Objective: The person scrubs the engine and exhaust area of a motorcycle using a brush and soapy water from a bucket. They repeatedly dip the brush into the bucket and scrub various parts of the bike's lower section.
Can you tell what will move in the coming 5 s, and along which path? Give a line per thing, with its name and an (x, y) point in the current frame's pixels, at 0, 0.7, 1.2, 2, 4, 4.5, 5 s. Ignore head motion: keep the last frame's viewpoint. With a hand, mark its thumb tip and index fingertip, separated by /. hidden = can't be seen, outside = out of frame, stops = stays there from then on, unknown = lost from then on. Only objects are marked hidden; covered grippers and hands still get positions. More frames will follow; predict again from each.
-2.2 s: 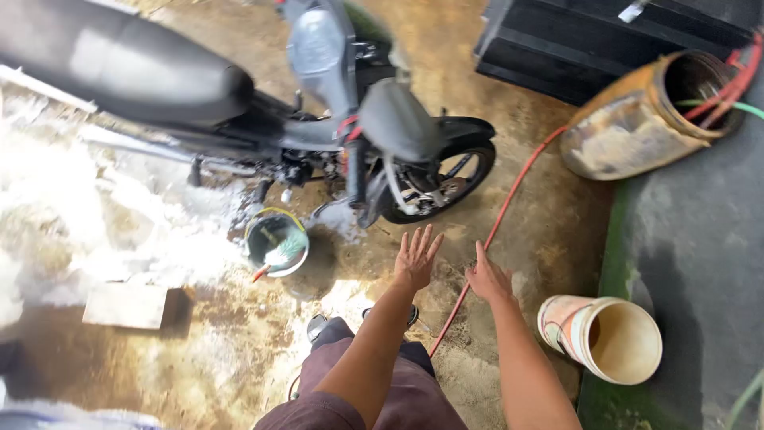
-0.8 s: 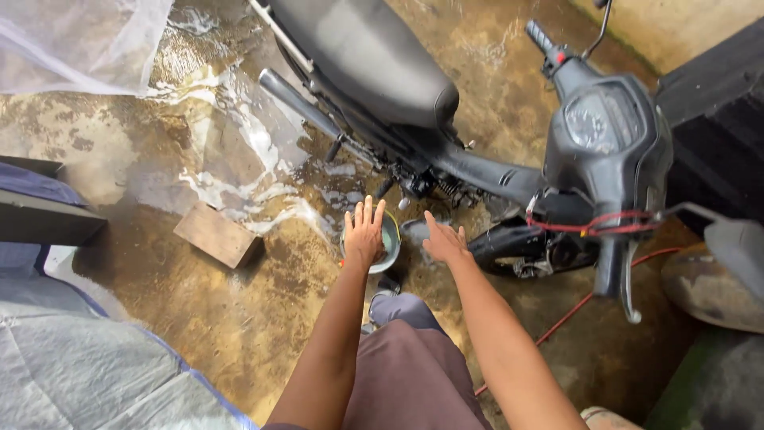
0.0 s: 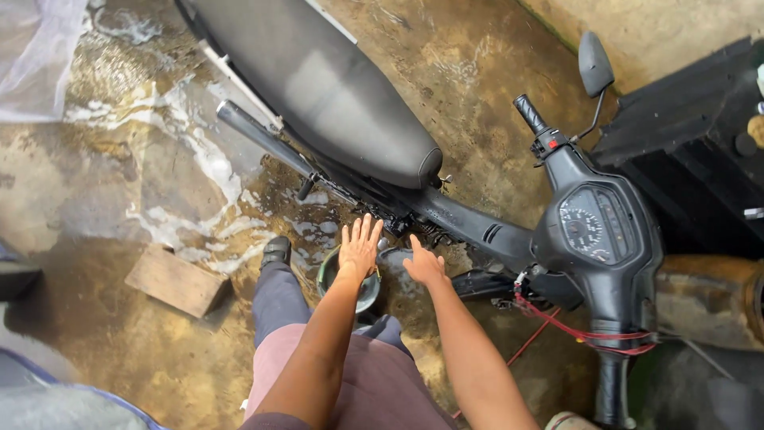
small paintbrush with black handle: hidden hidden hidden hidden (401, 234) (397, 211) (394, 199)
left hand: (374, 269)/(379, 222) (327, 214)/(347, 191) (335, 211)/(357, 201) (317, 190)/(350, 183) (346, 211)/(372, 205) (356, 201)/(381, 183) (361, 185)/(385, 174)
right hand: (406, 260)/(413, 236) (353, 231)/(377, 218) (364, 243)/(393, 235) (340, 206)/(356, 204) (398, 230)/(404, 231) (400, 218)/(405, 218) (392, 204)/(401, 201)

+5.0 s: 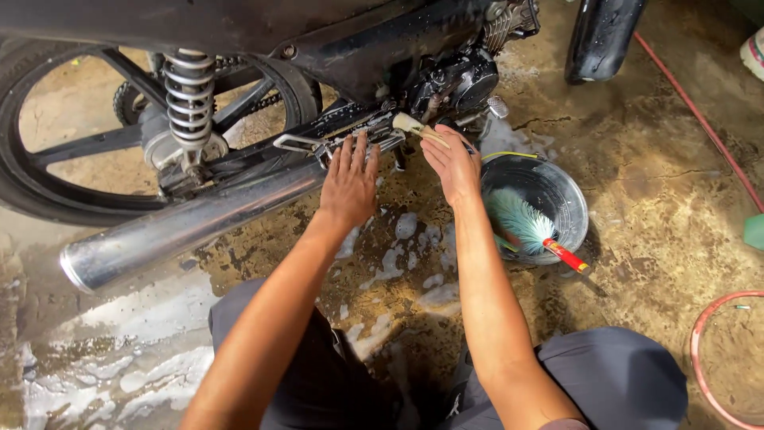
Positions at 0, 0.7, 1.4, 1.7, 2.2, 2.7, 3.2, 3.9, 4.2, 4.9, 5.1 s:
left hand: (372, 201)/(372, 150) (362, 213)/(352, 131) (364, 187)/(344, 134) (361, 172)/(339, 132) stops
right hand: (443, 135)/(436, 127) (427, 131)/(419, 122) (429, 139)/(422, 129) (425, 141)/(420, 129) (429, 143)/(419, 134) (430, 146)/(422, 133) (432, 143)/(425, 131) (428, 144)/(422, 133) stops

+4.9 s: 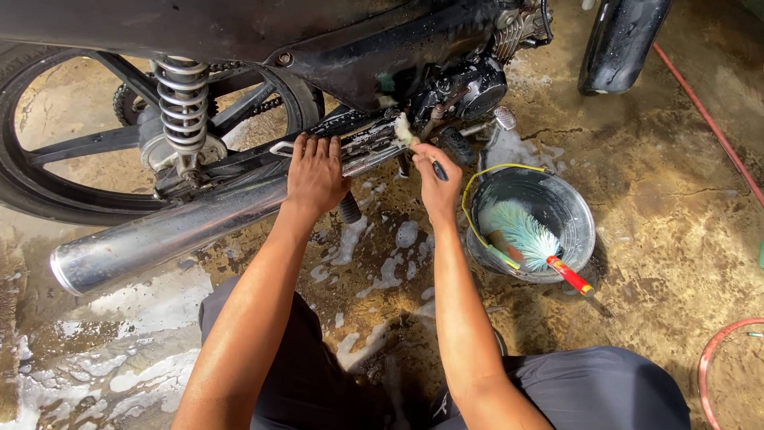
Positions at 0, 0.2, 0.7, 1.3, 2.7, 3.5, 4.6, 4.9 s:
right hand: (422, 157)/(416, 145) (424, 157)/(417, 146) (423, 156)/(416, 146) (422, 157)/(415, 147) (420, 152)/(411, 142) (427, 158)/(419, 145) (413, 169)/(407, 154) (414, 168)/(408, 154)

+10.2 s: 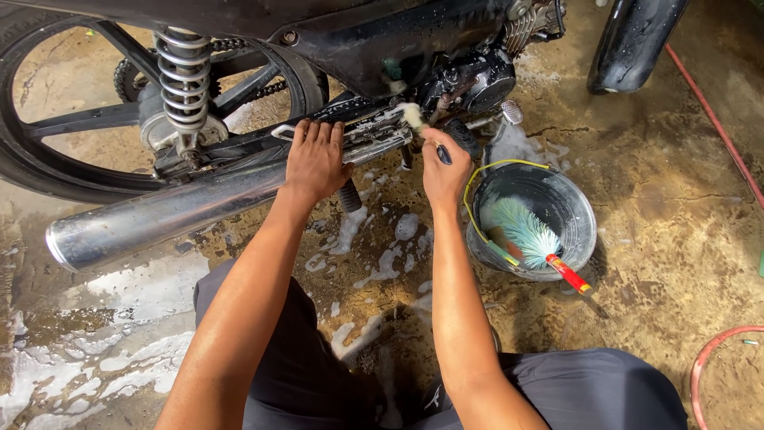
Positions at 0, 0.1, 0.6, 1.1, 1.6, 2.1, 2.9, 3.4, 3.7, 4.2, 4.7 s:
small paintbrush with black handle: (427, 134) (419, 138) (421, 141) (423, 142) (424, 140) (422, 141) (409, 154) (417, 149) (419, 147) (407, 154) (395, 159)
right hand: (426, 145)/(416, 133) (427, 146)/(417, 133) (427, 149)/(420, 137) (427, 151)/(419, 140) (427, 150)/(419, 139) (428, 149)/(418, 139) (417, 162)/(413, 151) (421, 155)/(417, 144) (418, 157)/(415, 145) (410, 161)/(408, 151) (404, 163)/(401, 153)

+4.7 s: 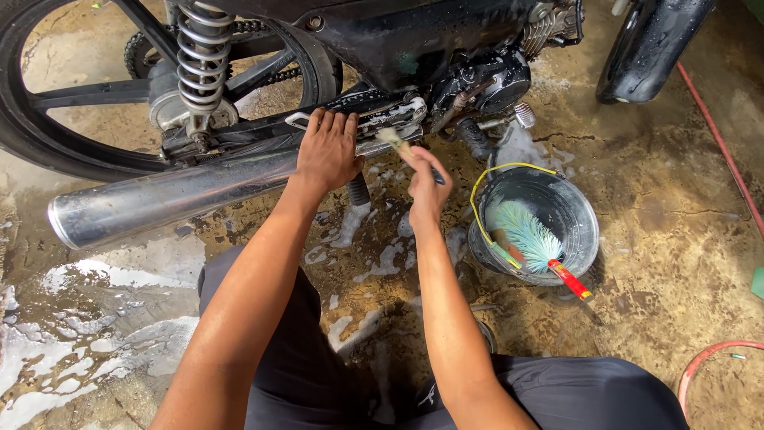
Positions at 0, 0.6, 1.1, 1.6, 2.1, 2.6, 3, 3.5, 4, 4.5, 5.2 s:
small paintbrush with black handle: (409, 155) (411, 153) (410, 154) (409, 153) (414, 150) (422, 142) (436, 136) (418, 134) (412, 138) (411, 136) (419, 140)
right hand: (418, 161)/(416, 150) (414, 163)/(412, 153) (410, 165)/(408, 152) (409, 164)/(406, 151) (417, 163)/(414, 151) (427, 158)/(425, 147) (437, 151)/(433, 138) (425, 147)/(418, 135) (416, 149)/(407, 140) (416, 150)/(408, 138) (423, 148)/(416, 138)

